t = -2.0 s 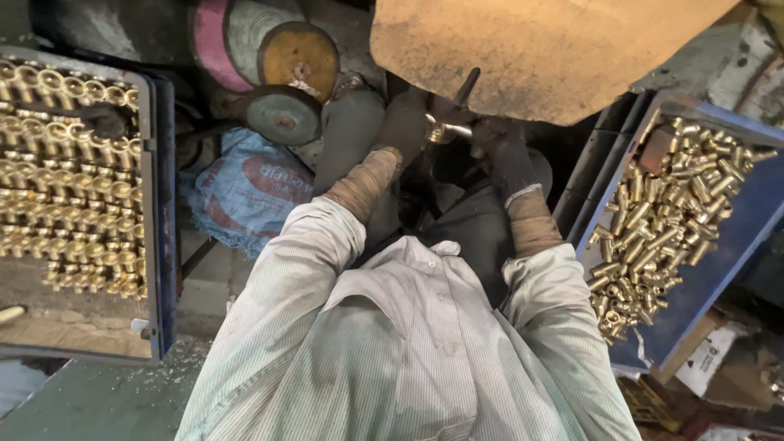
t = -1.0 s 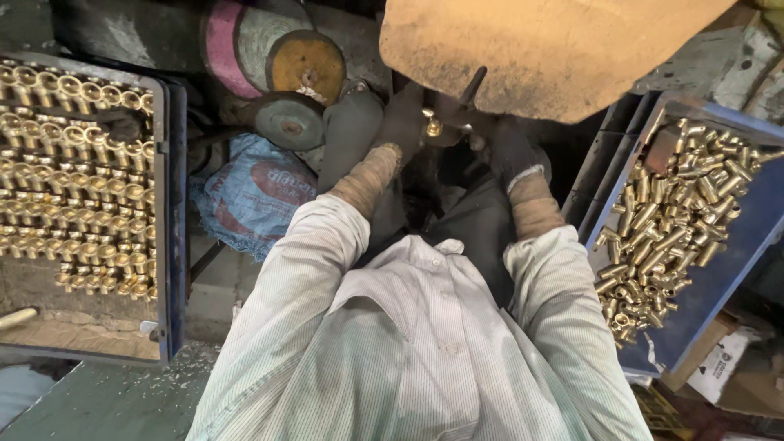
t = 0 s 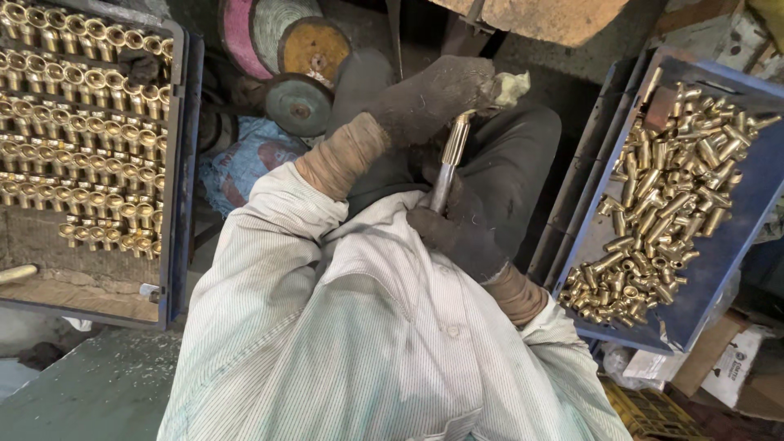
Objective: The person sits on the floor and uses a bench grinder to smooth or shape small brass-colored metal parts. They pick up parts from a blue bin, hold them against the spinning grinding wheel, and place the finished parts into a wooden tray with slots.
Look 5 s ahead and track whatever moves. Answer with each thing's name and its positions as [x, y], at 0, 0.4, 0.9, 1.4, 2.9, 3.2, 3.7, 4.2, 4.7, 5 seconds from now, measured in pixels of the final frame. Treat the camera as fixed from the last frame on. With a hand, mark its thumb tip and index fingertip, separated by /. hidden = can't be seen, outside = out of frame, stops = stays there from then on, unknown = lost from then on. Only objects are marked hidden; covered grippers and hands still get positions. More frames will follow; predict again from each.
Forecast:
brass tee fitting: [458, 135] [458, 133] [358, 159] [71, 184] hidden hidden hidden hidden hidden hidden
steel holding rod: [442, 186] [443, 184] [380, 179] [316, 185] [313, 179] [311, 175] [356, 145] [258, 118] [469, 150] [501, 181]
pale green rag: [510, 88] [511, 83] [341, 109] hidden hidden hidden hidden [258, 167] [389, 150] [425, 152]
left hand: [475, 113]/[483, 101] [466, 102]/[494, 88] [344, 133]/[357, 99] [82, 217]/[77, 205] [32, 219]/[33, 223] [26, 223]/[32, 226] [24, 205]/[20, 195] [264, 150]/[266, 102] [363, 159]/[359, 129] [416, 173]/[420, 139]
right hand: [413, 217]/[426, 174] [415, 215]/[428, 175] [386, 193]/[376, 169] [325, 187]/[317, 182] [322, 184]/[323, 195] [318, 179]/[317, 181] [343, 155]/[335, 147] [263, 136]/[253, 103] [431, 169]/[438, 148] [476, 200]/[488, 171]

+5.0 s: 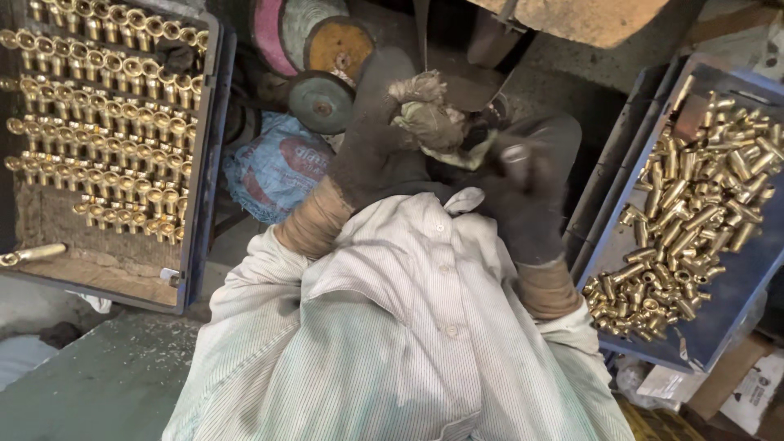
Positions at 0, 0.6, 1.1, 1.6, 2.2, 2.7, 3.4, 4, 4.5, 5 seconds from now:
steel holding rod: [516, 160] [549, 141] [522, 151] [530, 138] [540, 122] [495, 128] [518, 127] [524, 127] stops
pale green rag: [439, 127] [467, 136] [451, 115] [408, 81] [450, 131] [437, 128] [459, 153] [460, 156] [453, 133] [445, 141]
left hand: [429, 147]/[434, 109] [447, 105]/[461, 74] [432, 75]/[453, 62] [396, 37]/[430, 26] [417, 79]/[431, 53] [418, 118]/[435, 101] [450, 141]/[466, 124] [438, 108]/[463, 92] [416, 111]/[430, 88] [430, 121]/[455, 74]
right hand: [489, 181]/[502, 150] [496, 156]/[507, 145] [487, 162]/[510, 130] [419, 216]/[409, 185] [495, 145]/[514, 127] [456, 148]/[475, 108] [478, 151]/[493, 109] [473, 150]/[473, 148] [489, 146]/[499, 106] [485, 150]/[489, 131]

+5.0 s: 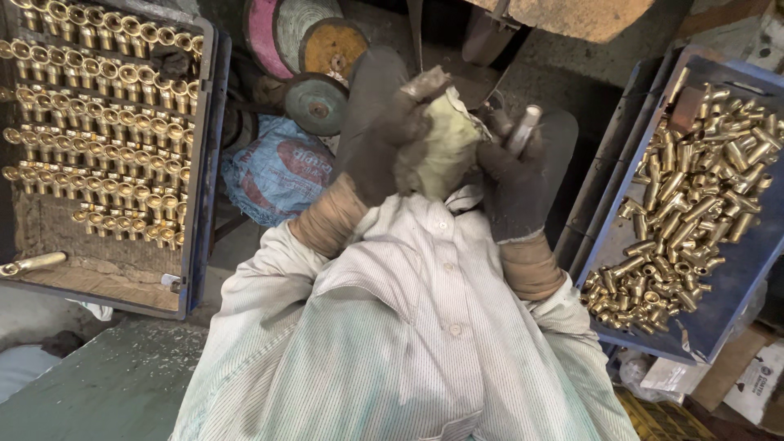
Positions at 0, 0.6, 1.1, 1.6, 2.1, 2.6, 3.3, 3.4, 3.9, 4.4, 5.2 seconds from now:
steel holding rod: [524, 129] [513, 122] [514, 112] [528, 123] [504, 116] [528, 122] [557, 147] [579, 159] [593, 158] [610, 172] [500, 121]
pale green rag: [441, 145] [444, 139] [450, 125] [460, 140] [458, 156] [483, 120] [525, 124] [500, 124] hidden hidden hidden
brass tee fitting: hidden hidden hidden hidden hidden hidden hidden hidden hidden [597, 172] [462, 109]
left hand: [423, 126]/[448, 77] [423, 101]/[435, 74] [433, 108]/[454, 92] [438, 126]/[448, 103] [449, 129]/[465, 118] [470, 99]/[480, 90] [521, 89]/[553, 94] [506, 86]/[524, 97] [326, 53]/[314, 24] [334, 59]/[335, 34] [451, 99]/[463, 92]
right hand: [483, 152]/[486, 133] [474, 146]/[481, 118] [473, 140]/[476, 120] [475, 148]/[477, 140] [470, 147]/[477, 135] [482, 144]/[486, 135] [518, 157]/[533, 143] [543, 162]/[552, 161] [585, 162]/[610, 151] [584, 170]/[595, 162] [484, 141]/[494, 105]

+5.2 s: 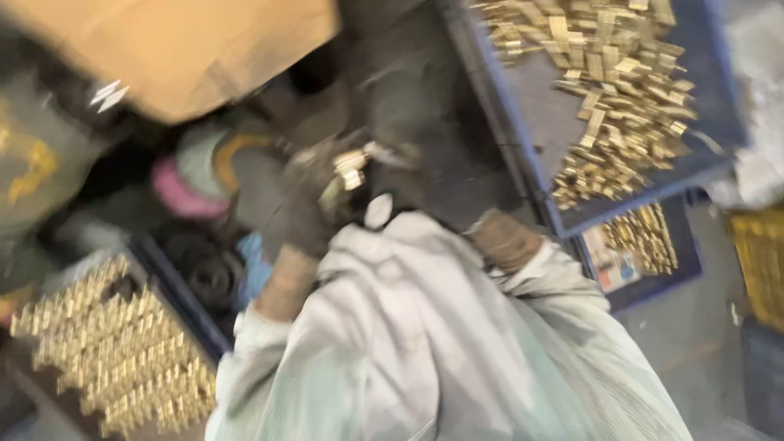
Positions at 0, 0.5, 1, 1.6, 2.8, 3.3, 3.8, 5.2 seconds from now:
steel holding rod: [382, 153] [389, 192] [406, 183] [391, 185] [340, 158] [362, 127] [378, 104] [348, 159]
pale green rag: hidden hidden hidden [335, 196] [282, 190] [319, 149] [326, 136] [295, 187]
brass tee fitting: [350, 167] [356, 197] [370, 167] [355, 182] [304, 176] [340, 131] [340, 128] [313, 175]
reddish-brown polishing compound bar: [508, 3] [508, 3] [508, 3] [508, 3] outside [367, 137] [337, 145] outside
left hand: [338, 165]/[344, 149] [349, 205]/[345, 186] [286, 221]/[255, 201] [337, 189]/[344, 168] [293, 186]/[287, 161] [322, 141]/[315, 128] [312, 127]/[320, 118] [278, 172]/[294, 165]
right hand: [384, 176]/[367, 146] [382, 218]/[361, 205] [408, 200]/[378, 186] [389, 199]/[383, 171] outside [380, 139]/[366, 119] [344, 143]/[335, 138] outside

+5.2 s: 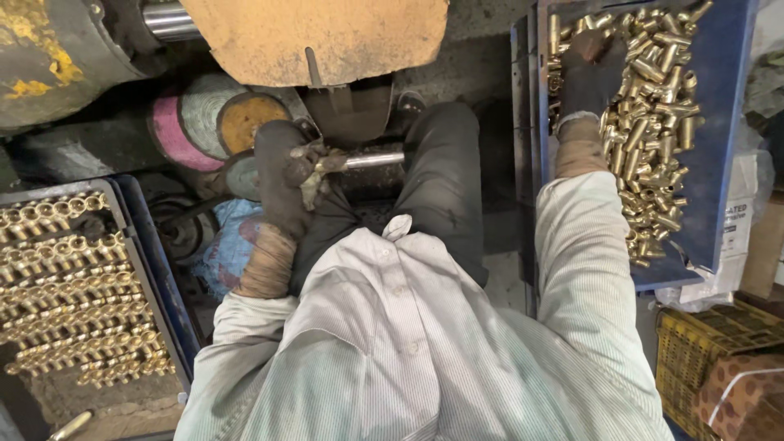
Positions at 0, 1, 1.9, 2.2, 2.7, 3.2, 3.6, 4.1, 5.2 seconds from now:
steel holding rod: [375, 159] [407, 145] [390, 131] [392, 126] [391, 123] [391, 125] [392, 122] [389, 109] [393, 119]
pale green rag: [314, 169] [320, 139] hidden hidden hidden hidden hidden hidden hidden
brass tee fitting: [336, 163] [364, 159] [363, 138] [362, 134] [362, 134] [360, 135] [359, 134] [364, 121] [365, 130]
left hand: [302, 149]/[319, 147] [327, 157]/[328, 135] [335, 124]/[338, 122] [332, 124]/[331, 111] [344, 136]/[336, 114] [326, 110]/[334, 104] [353, 139]/[343, 126] [345, 120]/[343, 101] [348, 129]/[345, 113]
right hand: [579, 41]/[613, 24] [419, 143]/[412, 133] [413, 113]/[395, 125] [405, 120]/[405, 122] [406, 123]/[401, 118] [402, 109]/[401, 116] [403, 108]/[405, 123] [405, 87]/[404, 99] [406, 100]/[407, 102]

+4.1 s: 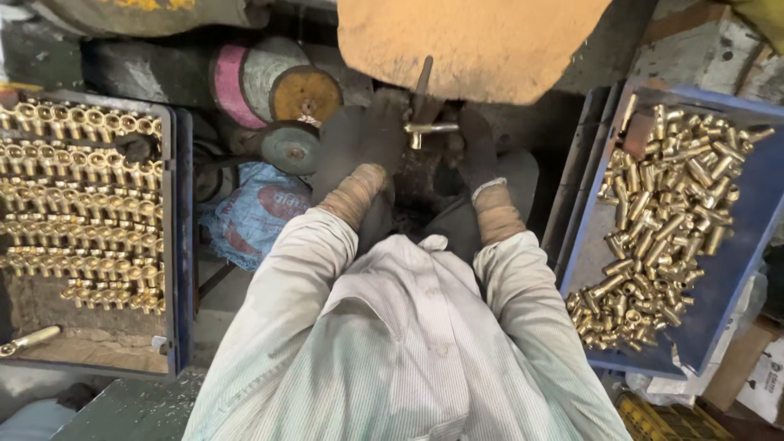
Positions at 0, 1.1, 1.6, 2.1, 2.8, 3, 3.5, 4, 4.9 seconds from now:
steel holding rod: [445, 127] [441, 137] [441, 133] [439, 137] [475, 232] [467, 230] [433, 156] [451, 156] [448, 147]
brass tee fitting: [416, 131] [412, 139] [409, 137] [413, 141] [451, 197] [434, 201] [420, 143] stops
left hand: [398, 124]/[402, 105] [398, 133]/[399, 117] [398, 142]/[398, 121] [400, 132]/[404, 118] [351, 194]/[332, 160] [370, 182]/[375, 165] [402, 110]/[413, 118] [405, 107]/[423, 119] [416, 125]/[416, 108]
right hand: [467, 112]/[462, 123] [460, 123]/[460, 125] [456, 129]/[447, 136] [451, 133]/[448, 128] [461, 247]/[459, 220] [452, 241]/[452, 208] [454, 173]/[447, 138] [468, 165]/[472, 160] [459, 175]/[450, 169]

